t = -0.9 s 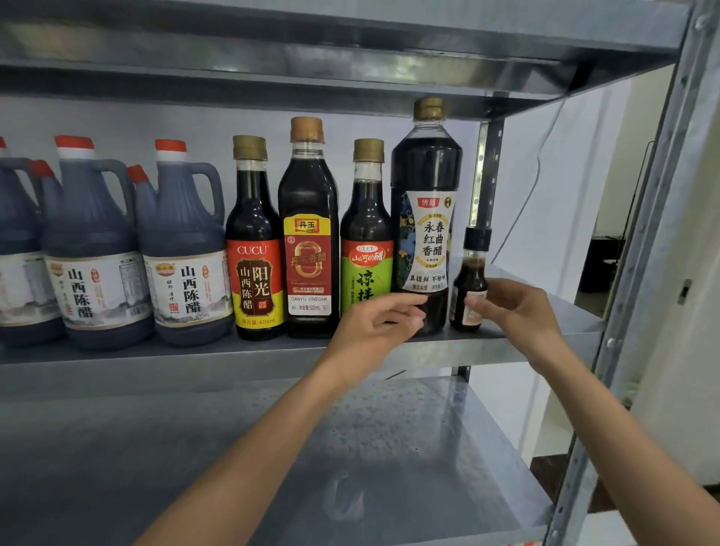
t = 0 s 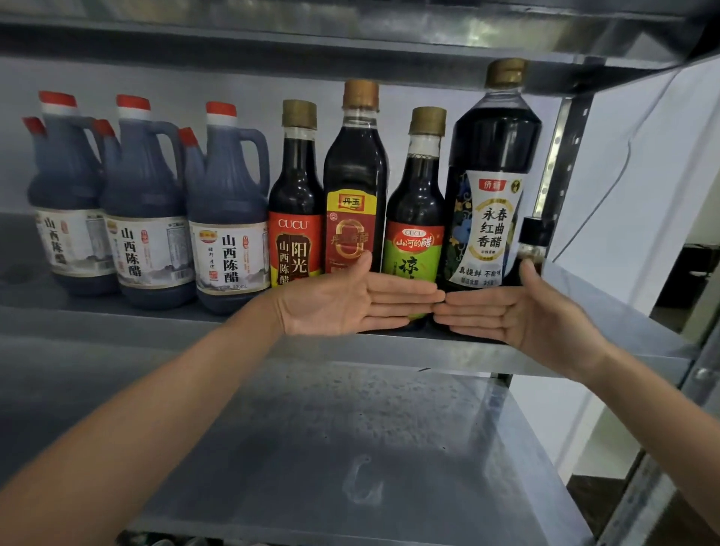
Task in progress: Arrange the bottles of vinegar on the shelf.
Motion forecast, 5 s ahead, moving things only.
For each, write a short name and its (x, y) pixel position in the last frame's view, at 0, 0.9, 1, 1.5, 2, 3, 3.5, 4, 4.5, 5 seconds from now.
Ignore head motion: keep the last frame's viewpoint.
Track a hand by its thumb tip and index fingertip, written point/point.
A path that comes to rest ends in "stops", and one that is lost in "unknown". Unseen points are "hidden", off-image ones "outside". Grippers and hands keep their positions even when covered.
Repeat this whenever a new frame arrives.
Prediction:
small dark bottle with black cap: (526, 268) (522, 263) (525, 261) (525, 270) (509, 268) stops
vinegar jug with red cap and spout: (228, 214) (228, 214) (228, 214) (228, 214) (228, 214) (228, 214) (228, 214) (221, 198) (211, 199) (226, 202)
vinegar jug with red cap and spout: (146, 208) (146, 208) (146, 208) (146, 208) (146, 208) (146, 208) (146, 208) (146, 208) (145, 197) (167, 198)
vinegar jug with red cap and spout: (73, 200) (73, 200) (73, 200) (73, 200) (73, 200) (73, 200) (73, 200) (73, 200) (72, 195) (94, 193)
left hand: (387, 255)/(433, 289) (389, 243)/(429, 281) (389, 243)/(429, 281) (439, 254)/(472, 290) (432, 248)/(467, 286) (384, 244)/(436, 287) (225, 240)/(307, 294) (224, 236)/(294, 291) (34, 204)/(136, 266) (80, 204)/(167, 261)
right hand: (515, 258)/(441, 298) (475, 263)/(434, 292) (475, 264)/(433, 291) (567, 281)/(539, 282) (508, 297)/(503, 267) (513, 257)/(453, 294) (325, 253)/(288, 286) (302, 229)/(270, 271) (188, 225)/(131, 263) (190, 227)/(154, 264)

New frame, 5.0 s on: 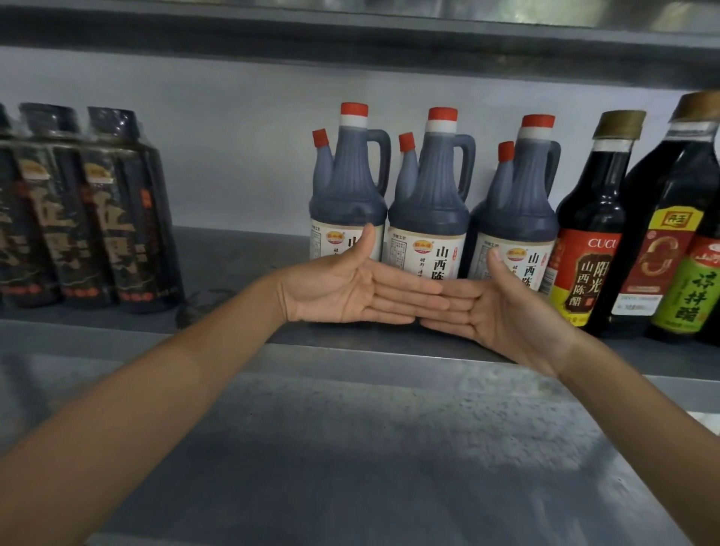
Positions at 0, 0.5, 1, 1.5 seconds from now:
left hand: (392, 230)/(442, 290) (463, 250)/(506, 304) (513, 254)/(543, 309) (638, 271)/(630, 307)
right hand: (481, 253)/(410, 292) (574, 262)/(504, 300) (570, 272)/(509, 301) (687, 277)/(622, 306)

